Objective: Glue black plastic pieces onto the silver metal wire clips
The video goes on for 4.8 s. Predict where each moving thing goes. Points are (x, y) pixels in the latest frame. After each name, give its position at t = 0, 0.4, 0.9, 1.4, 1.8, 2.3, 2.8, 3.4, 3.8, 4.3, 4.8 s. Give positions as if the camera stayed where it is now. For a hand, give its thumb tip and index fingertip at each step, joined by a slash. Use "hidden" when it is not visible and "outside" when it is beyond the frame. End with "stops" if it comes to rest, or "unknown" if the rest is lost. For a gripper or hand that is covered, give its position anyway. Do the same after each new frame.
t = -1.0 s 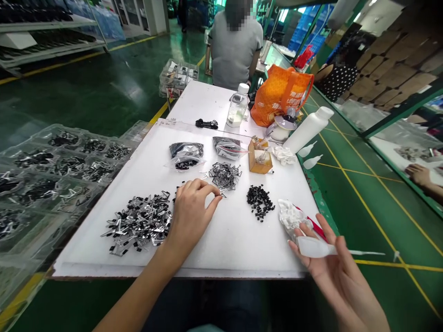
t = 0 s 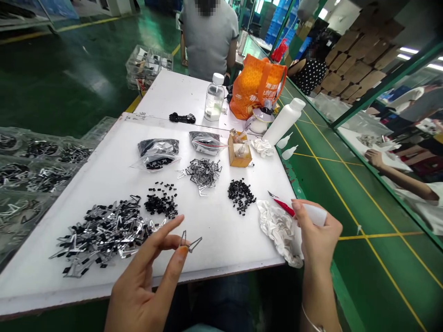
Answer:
small white glue bottle with long nozzle: (313, 216) (312, 203) (333, 219) (313, 277) (310, 268) (305, 263) stops
silver wire clip: (190, 244) (199, 245) (200, 248) (218, 259) stops
left hand: (179, 243)/(172, 223) (190, 253)/(182, 231) (193, 255)/(186, 236) (213, 266)/(213, 245) (215, 264)/(216, 245) (216, 266)/(216, 247) stops
right hand: (292, 201)/(293, 204) (306, 193)/(290, 199) (333, 208)/(310, 208) (342, 303)/(273, 260) (334, 280)/(276, 248) (327, 271)/(277, 246) (322, 265)/(275, 245) (324, 267)/(274, 245) (323, 265)/(274, 244) (327, 268)/(276, 249) (326, 266)/(275, 249)

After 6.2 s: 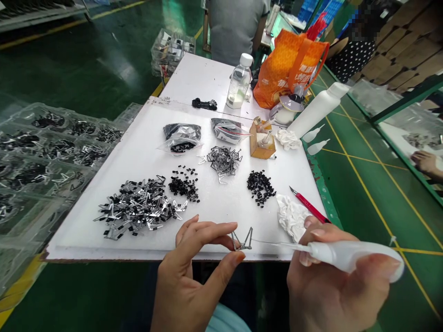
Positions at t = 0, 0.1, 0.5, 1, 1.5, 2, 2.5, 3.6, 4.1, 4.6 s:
small white glue bottle with long nozzle: (354, 257) (354, 257) (357, 258) (351, 258) (350, 257) (336, 235) hidden (283, 237) (280, 246) (275, 249)
silver wire clip: (242, 242) (242, 241) (242, 242) (241, 241) (242, 241) (241, 240) (232, 268) (229, 242) (232, 238) (234, 239)
small black plastic piece: hidden hidden hidden hidden hidden hidden (196, 202) hidden (270, 230) (264, 231)
left hand: (234, 248)/(238, 230) (234, 249)/(238, 231) (232, 249)/(236, 231) (233, 248)/(236, 230) (233, 249)/(236, 233) (233, 246)/(236, 229) (226, 270)/(228, 244) (221, 245)/(220, 232) (224, 244)/(234, 232) (219, 245)/(226, 239)
right hand: (390, 263)/(319, 241) (388, 262)/(320, 241) (393, 264)/(322, 240) (394, 269)/(317, 243) (393, 267)/(316, 243) (359, 233)/(314, 216) (202, 205)/(201, 204) (276, 226)/(270, 222) (268, 229)/(270, 227) (262, 231)/(269, 231)

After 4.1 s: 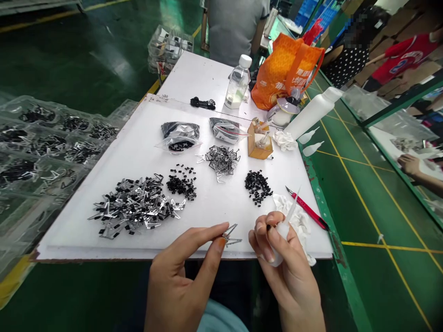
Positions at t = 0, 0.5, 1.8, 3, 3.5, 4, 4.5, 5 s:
small white glue bottle with long nozzle: (278, 243) (273, 246) (267, 251) (270, 252) (268, 249) (269, 250) (292, 196) (281, 141)
silver wire clip: (231, 235) (233, 237) (243, 241) (246, 243) (246, 245) (243, 248) (229, 247) (215, 243)
small black plastic piece: (269, 228) (263, 229) (242, 247) (244, 249) (244, 250) (240, 251) (226, 249) (213, 245)
left hand: (224, 241)/(234, 229) (218, 242)/(225, 236) (223, 251)/(237, 252) (224, 252)/(240, 257) (226, 253)/(240, 258) (228, 253)/(240, 253) (215, 247)/(228, 252) (200, 245)/(213, 251)
right hand: (267, 226)/(268, 224) (261, 228)/(267, 229) (240, 246)/(243, 249) (241, 249)/(245, 248) (244, 247)/(250, 233) (246, 244)/(243, 246) (300, 170)/(279, 165) (263, 128)/(264, 136)

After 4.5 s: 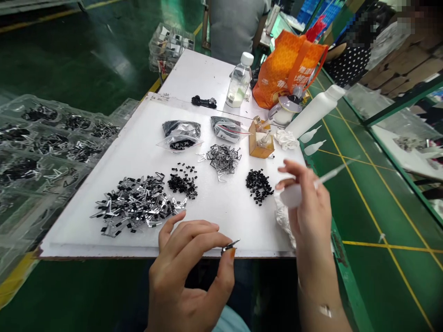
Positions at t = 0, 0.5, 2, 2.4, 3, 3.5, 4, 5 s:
small white glue bottle with long nozzle: (293, 195) (282, 140) (289, 137) (259, 240) (278, 258) (277, 258) (262, 247) (279, 251)
silver wire clip: (230, 245) (217, 241) (218, 241) (220, 236) (249, 246) (248, 247) (238, 237) (224, 228)
small black plastic piece: (228, 247) (215, 243) (213, 235) (213, 229) (240, 236) (240, 238) (230, 235) (214, 231)
thin metal needle: hidden (261, 128) (271, 124) hidden hidden hidden hidden hidden
left hand: (217, 245)/(230, 250) (202, 243)/(215, 249) (216, 233)/(212, 241) (215, 227)/(213, 233) (244, 232)/(241, 256) (247, 233)/(240, 268) (240, 236)/(234, 220) (227, 230)/(216, 217)
right hand: (302, 168)/(281, 164) (265, 127)/(265, 135) (279, 122)/(279, 125) (228, 249)/(223, 245) (263, 244)/(260, 248) (261, 246)/(257, 249) (256, 224)/(243, 233) (271, 223)/(264, 228)

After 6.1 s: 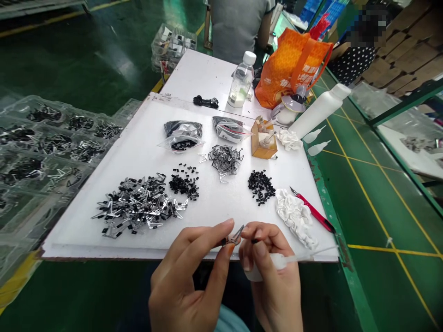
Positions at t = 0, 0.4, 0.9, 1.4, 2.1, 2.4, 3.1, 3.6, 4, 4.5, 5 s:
small white glue bottle with long nozzle: (267, 266) (267, 264) (268, 263) (269, 261) (276, 255) (276, 259) (287, 141) (313, 185) (296, 238) (313, 148) (271, 226)
silver wire clip: (234, 237) (242, 242) hidden hidden (244, 243) (244, 250) (212, 231) (209, 235) (212, 233) (212, 235) (224, 242)
small black plastic piece: (224, 242) hidden hidden hidden (237, 245) (237, 252) (201, 232) (197, 237) (201, 235) (199, 237) (212, 245)
small black plastic piece: (255, 241) (246, 246) (248, 242) (247, 241) (249, 244) (248, 249) (217, 233) (215, 238) (218, 235) (218, 237) (228, 244)
thin metal needle: hidden hidden hidden hidden hidden hidden (262, 126) (299, 158) (250, 228) (287, 133) hidden
left hand: (223, 247)/(232, 225) (227, 255)/(241, 234) (226, 253)/(246, 236) (227, 252)/(246, 231) (237, 247)/(245, 239) (233, 247)/(245, 246) (214, 232)/(213, 236) (213, 236)/(211, 242) (221, 233)/(217, 239) (216, 237)/(212, 243) (219, 241)/(225, 243)
right hand: (254, 239)/(254, 242) (245, 249)/(249, 249) (248, 243)/(250, 244) (250, 239)/(254, 227) (255, 239)/(252, 241) (252, 244)/(249, 245) (268, 130)/(268, 137) (348, 146)/(314, 161) (310, 213)/(291, 222) (309, 120)/(297, 129) (243, 221)/(231, 221)

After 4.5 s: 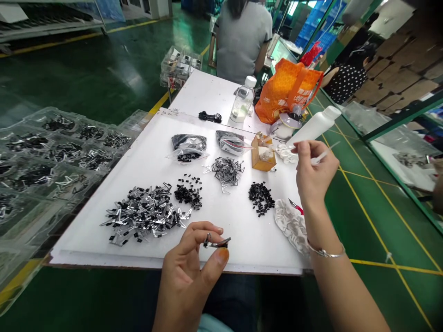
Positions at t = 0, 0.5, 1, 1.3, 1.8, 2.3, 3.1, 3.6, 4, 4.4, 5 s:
small white glue bottle with long nozzle: (309, 163) (272, 235) (280, 253) (277, 254) (276, 251) (279, 248) (259, 237) (247, 231) (273, 260) (302, 246) (375, 265)
silver wire clip: (217, 243) (229, 249) (244, 252) (244, 257) (245, 246) hidden hidden hidden hidden hidden hidden
silver wire clip: hidden hidden hidden hidden hidden hidden (229, 191) (222, 213) (247, 250) (234, 244) hidden
small black plastic piece: (206, 244) (218, 252) (237, 254) (236, 253) (242, 247) hidden hidden hidden hidden hidden hidden
small black plastic piece: (223, 245) (232, 251) (250, 254) (253, 259) (247, 245) hidden hidden hidden hidden hidden hidden
left hand: (222, 245)/(217, 251) (224, 249)/(230, 250) (241, 257)/(245, 242) (247, 258)/(242, 237) (245, 243)/(249, 237) (175, 229)/(164, 209) (148, 221)/(146, 204) (180, 235)/(183, 211) (243, 251)/(254, 232) (232, 238)/(236, 232) unknown
right hand: (305, 139)/(294, 146) (246, 230)/(235, 230) (253, 246)/(247, 249) (255, 246)/(248, 254) (253, 241)/(250, 250) (271, 222)/(266, 222) (229, 195)/(228, 199) (222, 215)/(218, 217) (264, 232)/(251, 239) (311, 242)/(301, 222) (346, 245)/(342, 246)

